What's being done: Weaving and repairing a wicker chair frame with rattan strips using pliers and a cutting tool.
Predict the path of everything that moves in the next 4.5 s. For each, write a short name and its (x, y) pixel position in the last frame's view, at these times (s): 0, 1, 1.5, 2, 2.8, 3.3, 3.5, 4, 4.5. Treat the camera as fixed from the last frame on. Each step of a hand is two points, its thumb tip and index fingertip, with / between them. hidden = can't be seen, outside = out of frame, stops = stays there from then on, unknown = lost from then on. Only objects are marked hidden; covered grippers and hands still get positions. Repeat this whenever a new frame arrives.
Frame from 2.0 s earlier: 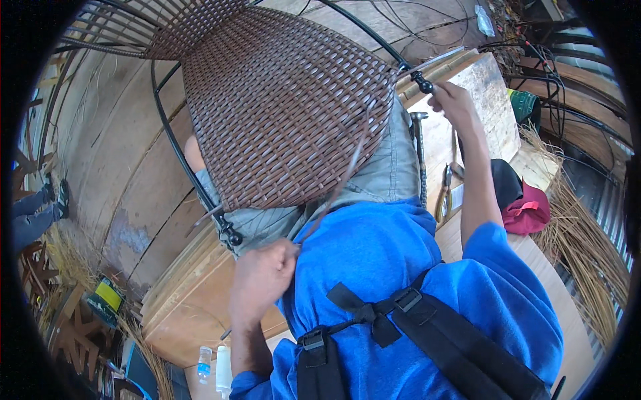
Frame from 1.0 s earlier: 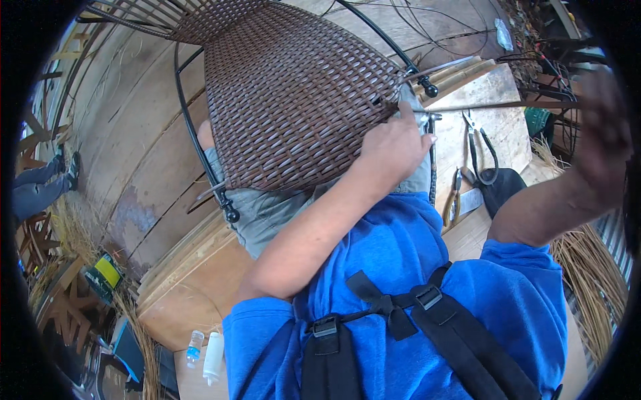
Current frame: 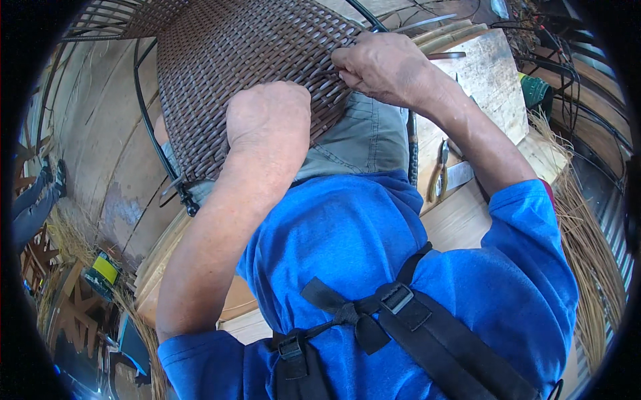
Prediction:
brown rattan strip: (446, 56) (319, 76) (328, 80) (247, 119) (294, 98) (294, 99) (294, 96) (297, 92) (294, 96)
small knife with dark handle: (299, 94) (304, 94) hidden hidden hidden hidden (271, 117) (275, 115) (277, 116)
brown wicker chair with black metal frame: (245, 60) (242, 63) (243, 60) (242, 71) stops
left hand: (286, 108)/(283, 109) (296, 93)/(282, 94) (309, 91)/(286, 108) (216, 144)/(203, 159) (260, 122)/(255, 121) (261, 123)/(257, 121) (257, 119)/(252, 118) (264, 118)/(254, 122) (267, 117)/(258, 124)
right hand: (347, 71)/(350, 64) (335, 64)/(347, 60) (336, 77)/(343, 65) (267, 109)/(271, 98) (324, 100)/(313, 95) (324, 98)/(317, 95) (325, 98)/(324, 92) (309, 85)/(319, 80) (303, 89)/(311, 82)

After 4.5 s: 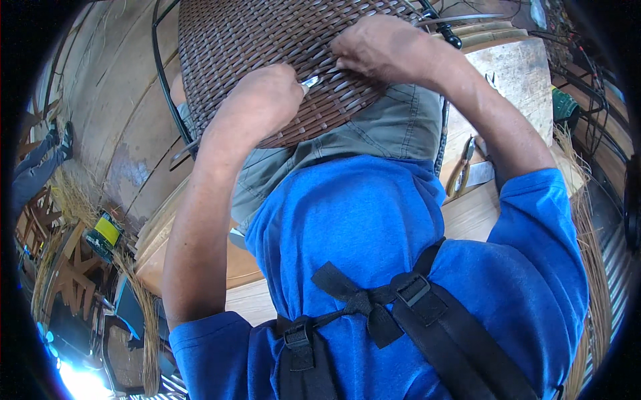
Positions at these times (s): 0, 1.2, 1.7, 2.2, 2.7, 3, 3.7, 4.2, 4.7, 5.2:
brown rattan strip: (329, 66) (340, 62) (328, 68) (331, 69) (333, 65) (328, 66) (328, 67) (323, 69) (292, 98) (290, 103)
brown wicker chair with black metal frame: (272, 35) (275, 36) (273, 36) (271, 39) (272, 38) (267, 40) (275, 35) (273, 35) (280, 40) (286, 37)
left hand: (297, 84)/(285, 90) (299, 84)/(286, 91) (308, 82)/(288, 87) (306, 83)/(286, 90) (303, 81)/(290, 86) (299, 87)/(284, 92) (305, 84)/(293, 87) (304, 83)/(288, 94) (204, 140)/(197, 162) (227, 170)/(215, 179)
right hand: (340, 59)/(348, 53) (352, 56)/(362, 48) (366, 71)/(366, 66) (358, 71)/(359, 66) (344, 58)/(359, 58) (347, 66)/(363, 62) (346, 57)/(352, 59) (335, 64)/(347, 57) outside (465, 14)/(472, 35)

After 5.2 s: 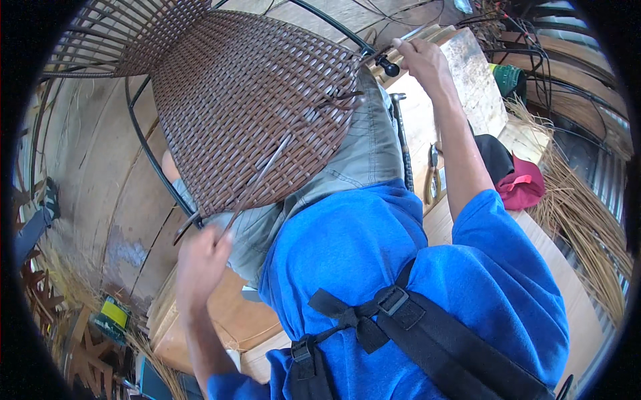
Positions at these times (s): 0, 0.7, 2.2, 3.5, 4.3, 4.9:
brown rattan strip: (268, 165) (236, 209) (260, 175) (259, 171) (230, 122) (280, 126)
small knife with dark handle: hidden (160, 312) (198, 249) (191, 264) (186, 220) (185, 180)
brown wicker chair with black metal frame: (250, 105) (255, 91) (245, 88) (243, 96) (208, 117) (208, 117)
left hand: (228, 234)/(219, 244) (182, 333)/(201, 304) (190, 231)/(198, 244) (169, 246)/(186, 259) (334, 128)/(327, 133) (189, 190)/(188, 190)
right hand: (395, 40)/(405, 56) (404, 11)/(398, 12) (417, 30)/(435, 28) (351, 120)/(350, 94) (293, 99)/(297, 83) (324, 126)/(310, 114)

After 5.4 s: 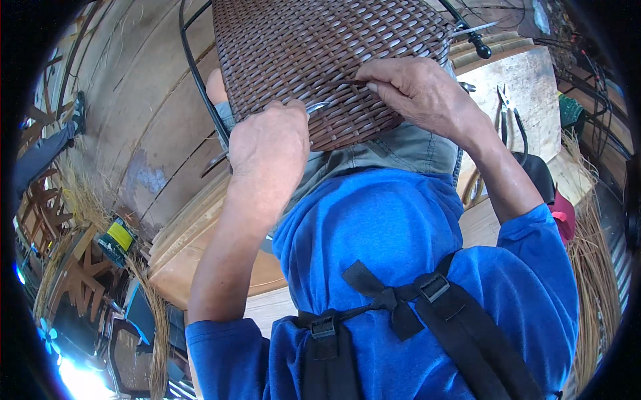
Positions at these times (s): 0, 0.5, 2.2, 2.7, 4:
small knife with dark handle: (314, 108) hidden hidden (333, 103) hidden
left hand: (299, 118)/(289, 124) (310, 125)/(310, 124) (328, 104)/(312, 107) (315, 103)/(310, 107) (331, 103)/(317, 107)
right hand: (372, 86)/(360, 74) (377, 87)/(374, 81) stops

